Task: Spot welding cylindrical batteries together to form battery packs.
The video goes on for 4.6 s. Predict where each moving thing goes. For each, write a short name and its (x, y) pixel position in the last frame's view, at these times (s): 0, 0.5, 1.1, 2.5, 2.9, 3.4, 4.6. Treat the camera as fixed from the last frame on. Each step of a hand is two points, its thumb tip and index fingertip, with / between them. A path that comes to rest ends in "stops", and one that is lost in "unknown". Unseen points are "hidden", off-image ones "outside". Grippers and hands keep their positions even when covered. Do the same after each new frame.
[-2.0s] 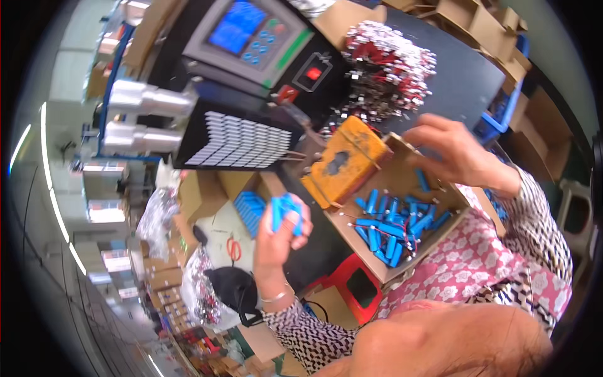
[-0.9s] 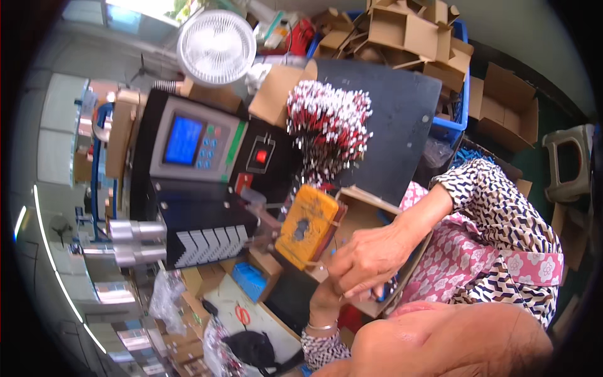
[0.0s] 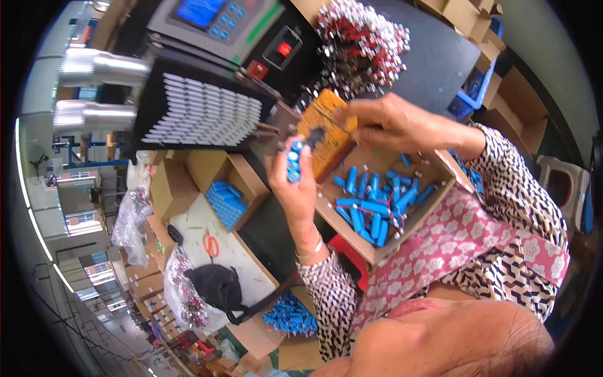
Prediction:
bunch of blue cylindrical batteries: (294, 162) (298, 158) (300, 164) (294, 157) (301, 158) (300, 164) (306, 148)
red and black wire with white connector: (351, 138) (301, 131) hidden (311, 138) (302, 134) hidden hidden
left hand: (305, 149)/(298, 140) (306, 143)/(299, 130) (305, 148)/(294, 134) (299, 146)/(297, 147) (308, 141)/(302, 133) (307, 143)/(301, 141) (313, 136)/(307, 126)
right hand: (361, 137)/(350, 131) (311, 137)/(313, 134) (306, 142)/(321, 139) (320, 136)/(319, 133) (312, 137)/(317, 135) (304, 139)/(313, 136) (387, 80)/(385, 77)

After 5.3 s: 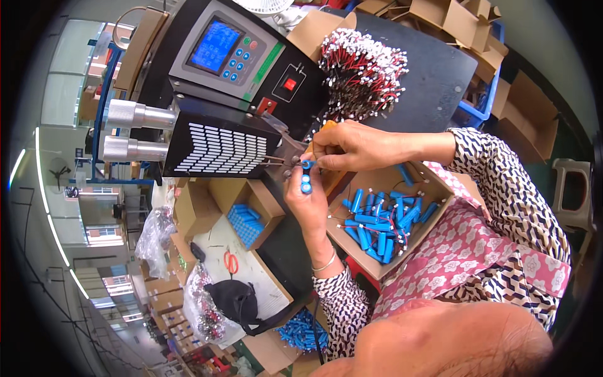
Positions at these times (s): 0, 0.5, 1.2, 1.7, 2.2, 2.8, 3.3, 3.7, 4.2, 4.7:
bunch of blue cylindrical batteries: (306, 178) (305, 184) (298, 192) (312, 178) (309, 179) (286, 198) (301, 183) (296, 190) (300, 179) (306, 180)
left hand: (316, 164)/(309, 154) (314, 166)/(304, 162) (309, 178)/(308, 182) (317, 169)/(311, 161) (315, 168)/(308, 163) (290, 181)/(296, 185) (301, 181)/(293, 173) (308, 173)/(300, 167) (305, 171)/(301, 164) (312, 165)/(304, 160)
right hand: (323, 162)/(328, 158) (307, 163)/(317, 157) (358, 177)/(344, 171) (315, 163)/(324, 160) (311, 160)/(318, 159) (382, 95)/(377, 89) (398, 107)/(394, 105) (387, 90)/(382, 84) (346, 124)/(348, 121) (309, 163)/(320, 162)

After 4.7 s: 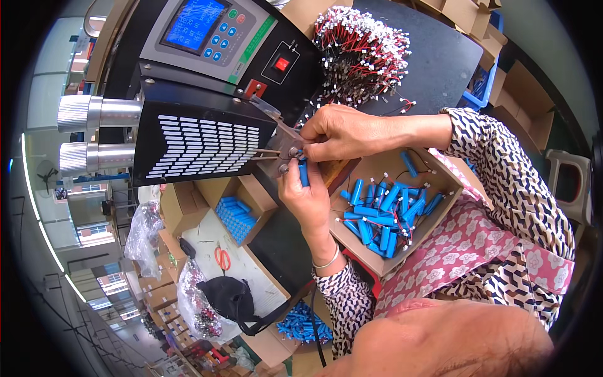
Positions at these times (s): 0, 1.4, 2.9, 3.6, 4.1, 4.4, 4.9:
bunch of blue cylindrical batteries: (302, 172) (306, 165) (313, 167) (386, 207) hidden hidden hidden
red and black wire with white connector: hidden (314, 151) (329, 161) (403, 218) hidden hidden hidden
red and black wire with white connector: hidden hidden hidden hidden (438, 96) (438, 96) (409, 107)
left hand: (310, 155)/(300, 148) (313, 152)/(306, 148) (315, 160)/(308, 157) (382, 211)/(378, 199) (269, 213)/(267, 198) (264, 212)/(261, 201) (281, 206)/(275, 193)
right hand: (308, 154)/(319, 151) (327, 144)/(311, 143) (350, 149)/(344, 146) (411, 72)/(406, 75) (447, 92)/(438, 82) (450, 90)/(443, 80) (435, 96)/(437, 89)

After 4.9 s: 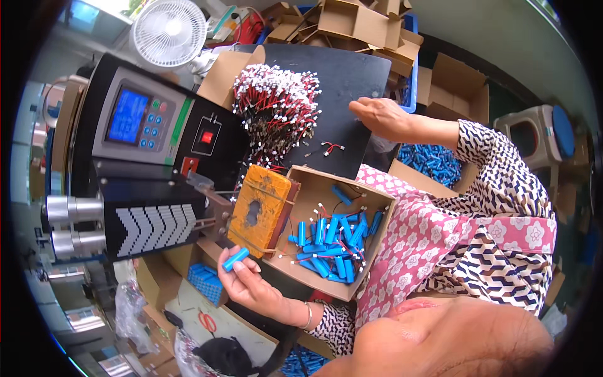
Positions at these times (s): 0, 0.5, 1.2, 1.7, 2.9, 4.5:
blue cylindrical battery: (236, 259) (236, 224) (243, 220) (242, 232) (243, 217) (237, 214)
red and black wire with white connector: (329, 140) (287, 170) (258, 157) (250, 153) (238, 203) hidden
left hand: (234, 261)/(227, 250) (245, 219)/(240, 211) (245, 219)/(241, 212) (243, 226)/(239, 220) (251, 214)/(239, 207) (235, 226)/(223, 224)
right hand: (356, 120)/(357, 113) (291, 158)/(288, 169) (264, 164)/(270, 169) (274, 162)/(272, 161) (247, 209)/(255, 205) (256, 221)/(251, 217)

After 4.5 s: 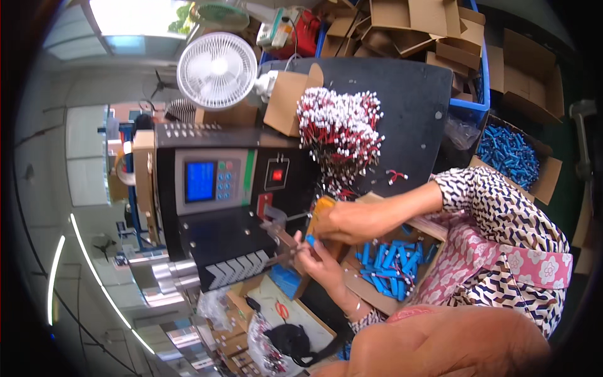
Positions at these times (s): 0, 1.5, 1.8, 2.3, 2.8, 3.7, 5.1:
blue cylindrical battery: hidden hidden hidden (283, 274) (319, 244) (316, 240) (318, 236)
left hand: (308, 252)/(299, 249) (326, 240)/(319, 238) (292, 271)/(291, 273) (287, 272)/(284, 272) (322, 245)/(318, 239) (323, 239)/(314, 234) (324, 231)/(316, 225)
right hand: (321, 255)/(318, 251) (312, 242)/(322, 241) (341, 240)/(341, 240) (389, 182)/(385, 177) (361, 174)/(360, 169) (316, 241)/(323, 236) (318, 237)/(319, 231)

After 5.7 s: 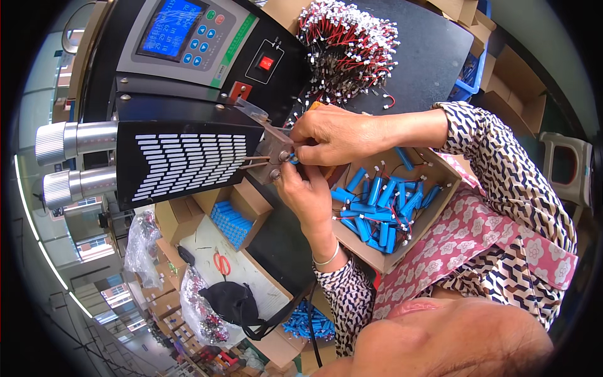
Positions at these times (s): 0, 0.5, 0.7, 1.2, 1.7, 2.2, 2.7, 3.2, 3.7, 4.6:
left hand: (307, 152)/(293, 143) (306, 158)/(294, 145) (259, 194)/(248, 183) (239, 208)/(230, 199) (243, 196)/(226, 192) (242, 210)/(229, 191) (237, 218)/(231, 193) (242, 212)/(226, 190) (238, 196)/(225, 186) (291, 165)/(281, 160)
right hand: (295, 155)/(308, 154) (299, 153)/(305, 150) (319, 156)/(322, 153) (304, 158)/(306, 152) (348, 219)/(338, 206) (373, 125)/(375, 114) (375, 124)/(375, 115) (384, 111)/(387, 105) (378, 113)/(372, 102) (342, 147)/(342, 136)

